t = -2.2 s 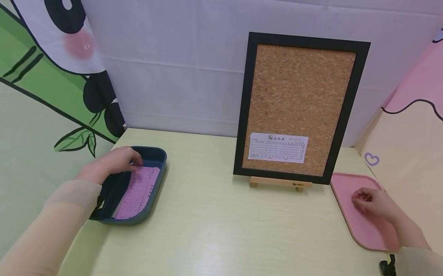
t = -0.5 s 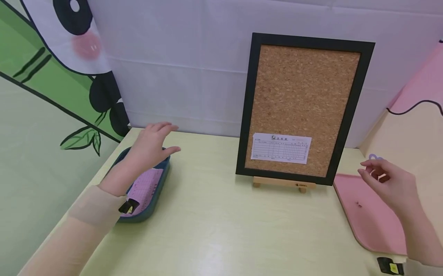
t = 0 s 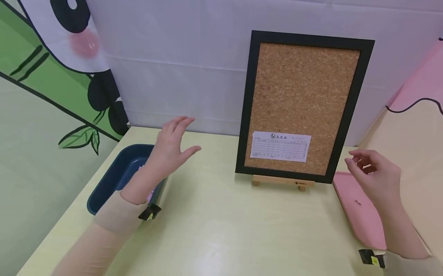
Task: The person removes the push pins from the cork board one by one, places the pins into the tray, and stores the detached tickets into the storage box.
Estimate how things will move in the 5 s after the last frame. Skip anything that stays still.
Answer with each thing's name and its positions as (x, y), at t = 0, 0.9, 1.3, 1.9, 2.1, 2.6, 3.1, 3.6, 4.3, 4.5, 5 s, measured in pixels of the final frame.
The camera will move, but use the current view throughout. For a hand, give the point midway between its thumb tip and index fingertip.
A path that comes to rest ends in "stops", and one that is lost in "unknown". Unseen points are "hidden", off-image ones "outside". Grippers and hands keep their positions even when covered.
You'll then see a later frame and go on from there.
left hand: (190, 135) (224, 146) (234, 149) (244, 148) (246, 147) (246, 146) (248, 146) (251, 151) (250, 149) stops
right hand: (341, 158) (303, 151) (288, 148) (272, 145) (270, 142) (269, 139) stops

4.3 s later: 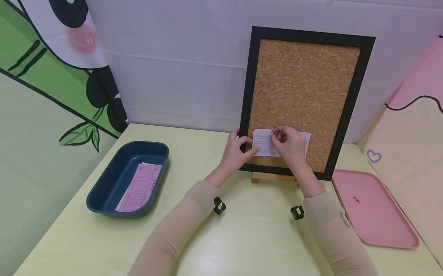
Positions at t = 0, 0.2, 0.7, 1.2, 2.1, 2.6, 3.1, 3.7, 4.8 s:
white paper ticket: (280, 143) (280, 143) (280, 143) (280, 143) (280, 143) (280, 143) (280, 144) (272, 142) (259, 146)
small push pin: (273, 133) (273, 132) (273, 132) (272, 133) (272, 133) (275, 134) (280, 135) (291, 135) (322, 141)
left hand: (249, 147) (249, 146) (248, 146) (248, 146) (248, 146) (248, 146) (247, 146) (242, 145) (230, 145)
right hand: (267, 133) (267, 133) (267, 133) (267, 133) (268, 134) (269, 134) (273, 136) (285, 135) (317, 140)

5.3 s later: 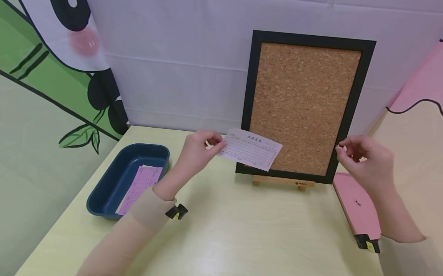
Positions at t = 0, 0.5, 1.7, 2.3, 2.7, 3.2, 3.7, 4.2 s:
white paper ticket: (251, 150) (237, 153) (182, 150) (154, 153) (143, 157) (136, 167) (134, 179) (141, 184)
small push pin: (337, 147) (356, 149) (375, 166) (375, 172) (371, 179) (366, 186) (364, 191) (360, 198)
left hand: (219, 145) (204, 143) (149, 134) (127, 132) (121, 133) (121, 140) (126, 152) (134, 161)
right hand: (334, 148) (352, 151) (371, 167) (370, 174) (365, 181) (359, 188) (357, 191) (353, 196)

